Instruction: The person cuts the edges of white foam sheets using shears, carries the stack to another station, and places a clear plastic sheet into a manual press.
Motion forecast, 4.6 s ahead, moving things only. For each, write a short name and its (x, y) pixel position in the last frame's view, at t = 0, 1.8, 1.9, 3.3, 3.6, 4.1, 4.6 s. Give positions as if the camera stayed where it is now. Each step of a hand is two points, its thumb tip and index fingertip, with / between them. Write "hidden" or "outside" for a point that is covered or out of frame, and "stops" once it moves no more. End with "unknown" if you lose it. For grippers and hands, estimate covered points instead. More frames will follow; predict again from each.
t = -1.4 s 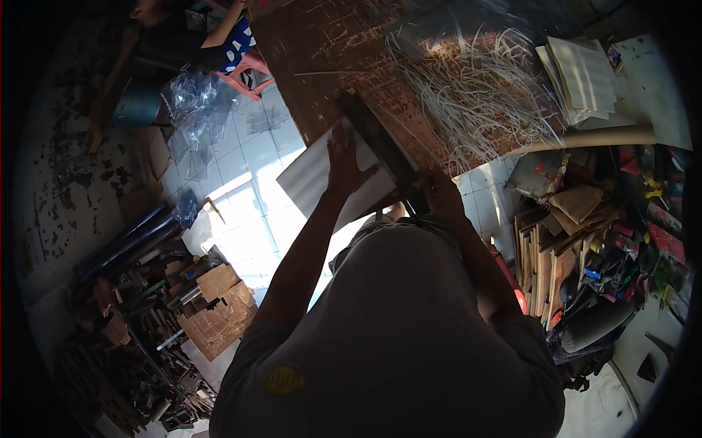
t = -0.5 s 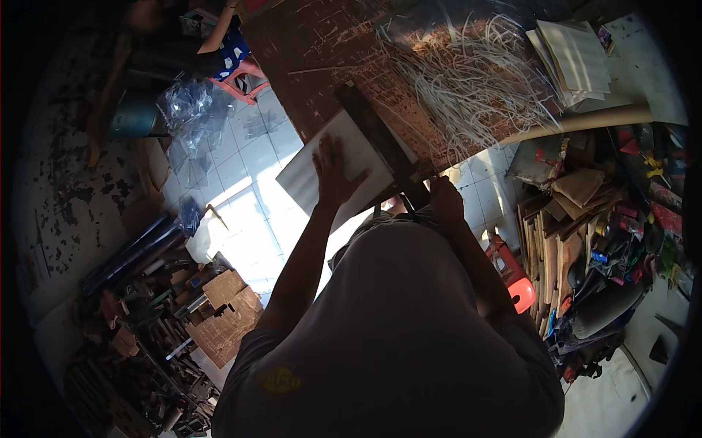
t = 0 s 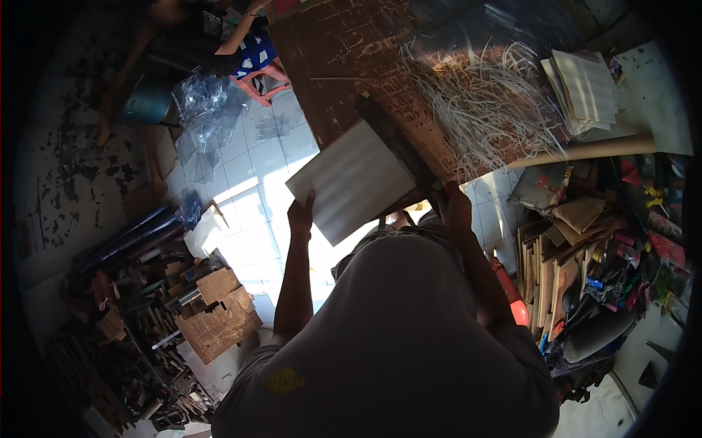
white foam sheet: (351, 181) (580, 87) (578, 88) (598, 97) (607, 104) (403, 188) (345, 220)
thick stack of white foam sheets: (581, 90) (581, 90) (581, 90) (594, 91) (595, 78) (375, 169) (326, 198)
left hand: (313, 192)/(308, 196) (560, 93)/(546, 89) (558, 94)/(542, 90) (567, 85)/(546, 81) (541, 104)/(523, 94) (388, 185)/(387, 168) (369, 230)/(276, 218)
right hand: (434, 194)/(445, 188) (611, 95)/(611, 96) (609, 91)/(611, 93) (632, 101)/(629, 82) unknown

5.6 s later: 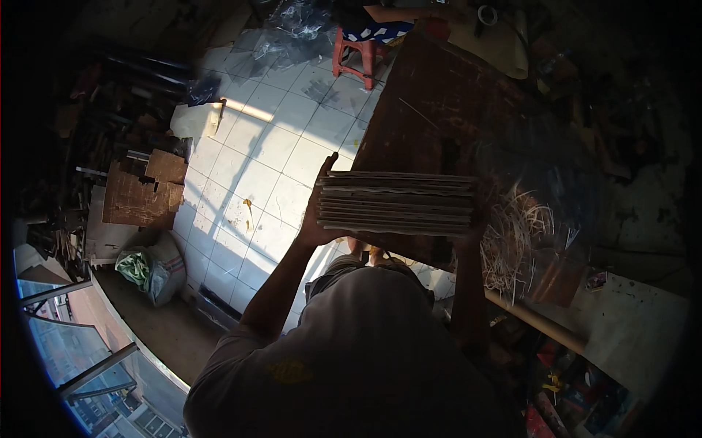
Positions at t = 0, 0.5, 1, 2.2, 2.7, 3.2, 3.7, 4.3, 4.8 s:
white foam sheet: (393, 230) (405, 231) (413, 224) (406, 217) (401, 220) (409, 221) (372, 152) (225, 156) (221, 106)
thick stack of white foam sheets: (397, 203) (407, 204) (415, 195) (409, 187) (406, 194) (410, 194) (380, 144) (227, 160) (223, 111)
left hand: (355, 240)/(344, 189) (381, 218)/(360, 164) (384, 227)/(331, 148) (376, 224)/(349, 162) (367, 216)/(349, 177) (347, 179)/(355, 172) (313, 185)/(311, 146) (200, 161)/(216, 171) (201, 113)/(215, 124)
right hand: (485, 206)/(463, 188) (468, 212)/(456, 195) (496, 204)/(491, 158) (472, 196)/(451, 181) (461, 227)/(456, 199) (449, 204)/(453, 183) (398, 201)/(414, 173) (243, 143)/(247, 153) (235, 92)/(236, 96)

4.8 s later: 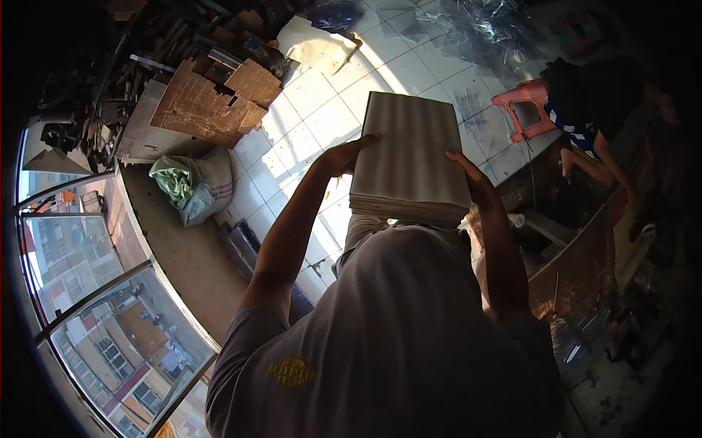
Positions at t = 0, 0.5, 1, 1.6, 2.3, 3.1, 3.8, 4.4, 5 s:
white foam sheet: (410, 148) (434, 66) outside outside (612, 19) (654, 77) hidden hidden hidden
thick stack of white foam sheets: (409, 155) (434, 74) outside outside (612, 19) (653, 76) hidden hidden hidden
left hand: (377, 136)/(379, 147) (402, 57)/(407, 72) outside outside (606, 1)/(596, 3) (571, 6)/(565, 6) (609, 29)/(607, 31) (614, 27)/(614, 29) (613, 11)/(610, 14)
right hand: (451, 165)/(441, 156) (471, 66)/(455, 75) (520, 8)/(519, 15) outside/(576, 2) (620, 31)/(616, 40) unknown

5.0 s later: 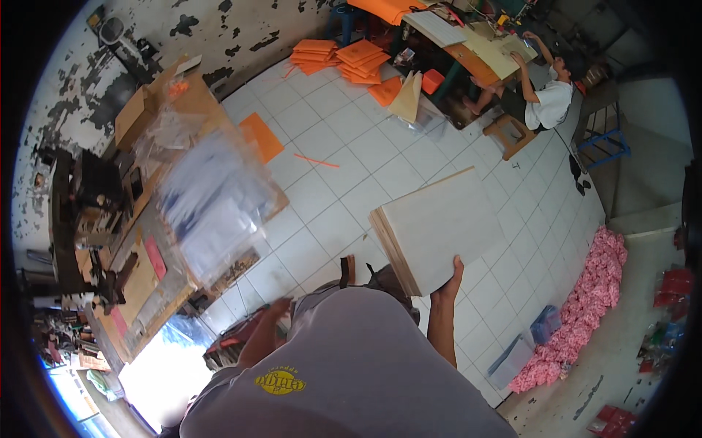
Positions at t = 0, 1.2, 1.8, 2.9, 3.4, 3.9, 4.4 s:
white foam sheet: (441, 228) (441, 43) (475, 41) hidden hidden hidden hidden
thick stack of white foam sheets: (437, 230) (439, 42) (473, 42) (446, 14) (439, 20) stops
thin stack of white foam sheets: (435, 27) (435, 27) (434, 35) (446, 10) (439, 16) stops
left hand: (291, 295)/(290, 299) (340, 75)/(339, 85) (428, 39)/(421, 47) (426, 5)/(419, 11) (426, 11)/(420, 12) (368, 53)/(355, 56) (383, 158)/(387, 173)
right hand: (460, 258)/(446, 249) (458, 47)/(451, 55) (490, 42)/(484, 52) (436, 26)/(433, 33) (428, 22)/(418, 29) (427, 24)/(418, 29) (417, 75)/(417, 81)

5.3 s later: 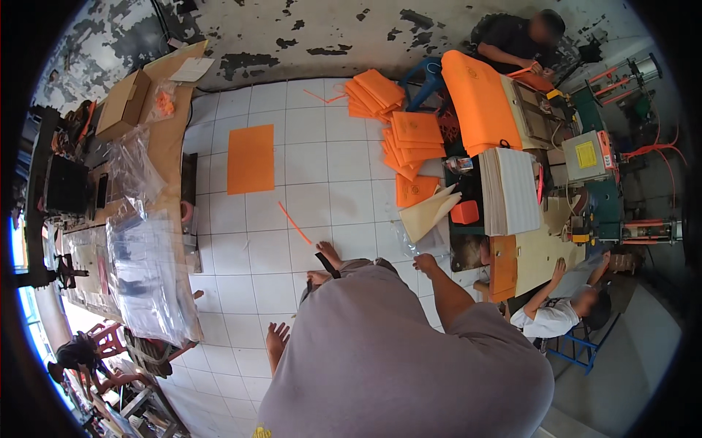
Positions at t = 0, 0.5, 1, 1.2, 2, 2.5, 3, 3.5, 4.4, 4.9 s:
orange printed folder cover: (250, 159) (250, 159) (250, 159) (250, 159) (250, 159) (250, 159) (252, 162) (251, 149) (268, 125) (282, 125)
left hand: (270, 321)/(273, 321) (282, 320)/(287, 319) (260, 322)/(265, 322) (235, 332)/(239, 330) (252, 290)/(256, 293) (263, 210)/(267, 218) (264, 187)/(263, 198) (263, 179)/(258, 176) (263, 170)/(266, 172) (231, 139)/(238, 135)
right hand: (411, 257)/(412, 259) (401, 248)/(402, 251) (392, 273)/(392, 274) (364, 295)/(365, 295) (346, 262)/(350, 265) (333, 238)/(337, 229) (349, 223)/(354, 220) (335, 235)/(340, 228) (304, 128)/(304, 121) (370, 129)/(378, 117)

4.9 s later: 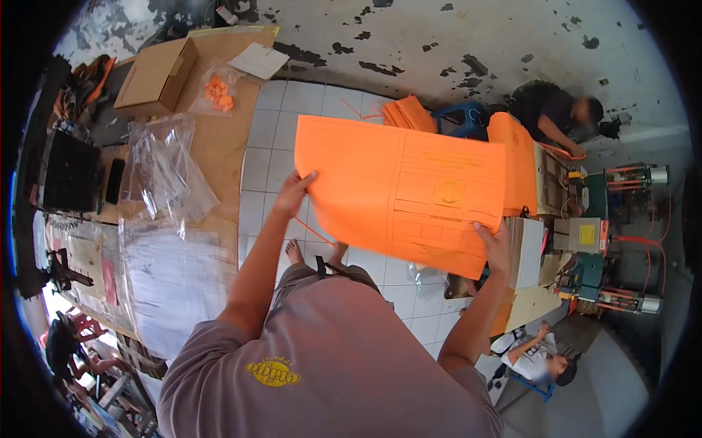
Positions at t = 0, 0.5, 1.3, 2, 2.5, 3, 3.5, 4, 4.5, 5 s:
orange printed folder cover: (397, 192) (367, 210) (360, 237) (375, 241) (478, 276) (531, 258) stops
left hand: (313, 172)/(318, 167) (301, 182)/(301, 174) (297, 208)/(298, 190) (357, 277)/(363, 257) (361, 269)/(363, 249) (301, 299)/(294, 298) (307, 333)/(311, 333) (313, 360)/(325, 353) (293, 365)/(307, 359) (223, 399)/(228, 389)
right hand: (477, 224)/(480, 211) (426, 226)/(426, 218) (415, 237)/(416, 231) (367, 263)/(364, 259) (480, 289)/(483, 283) (519, 261)/(517, 255) (404, 307)/(400, 308) (444, 265)/(440, 265) (408, 314)/(407, 313) (294, 299)/(297, 300)

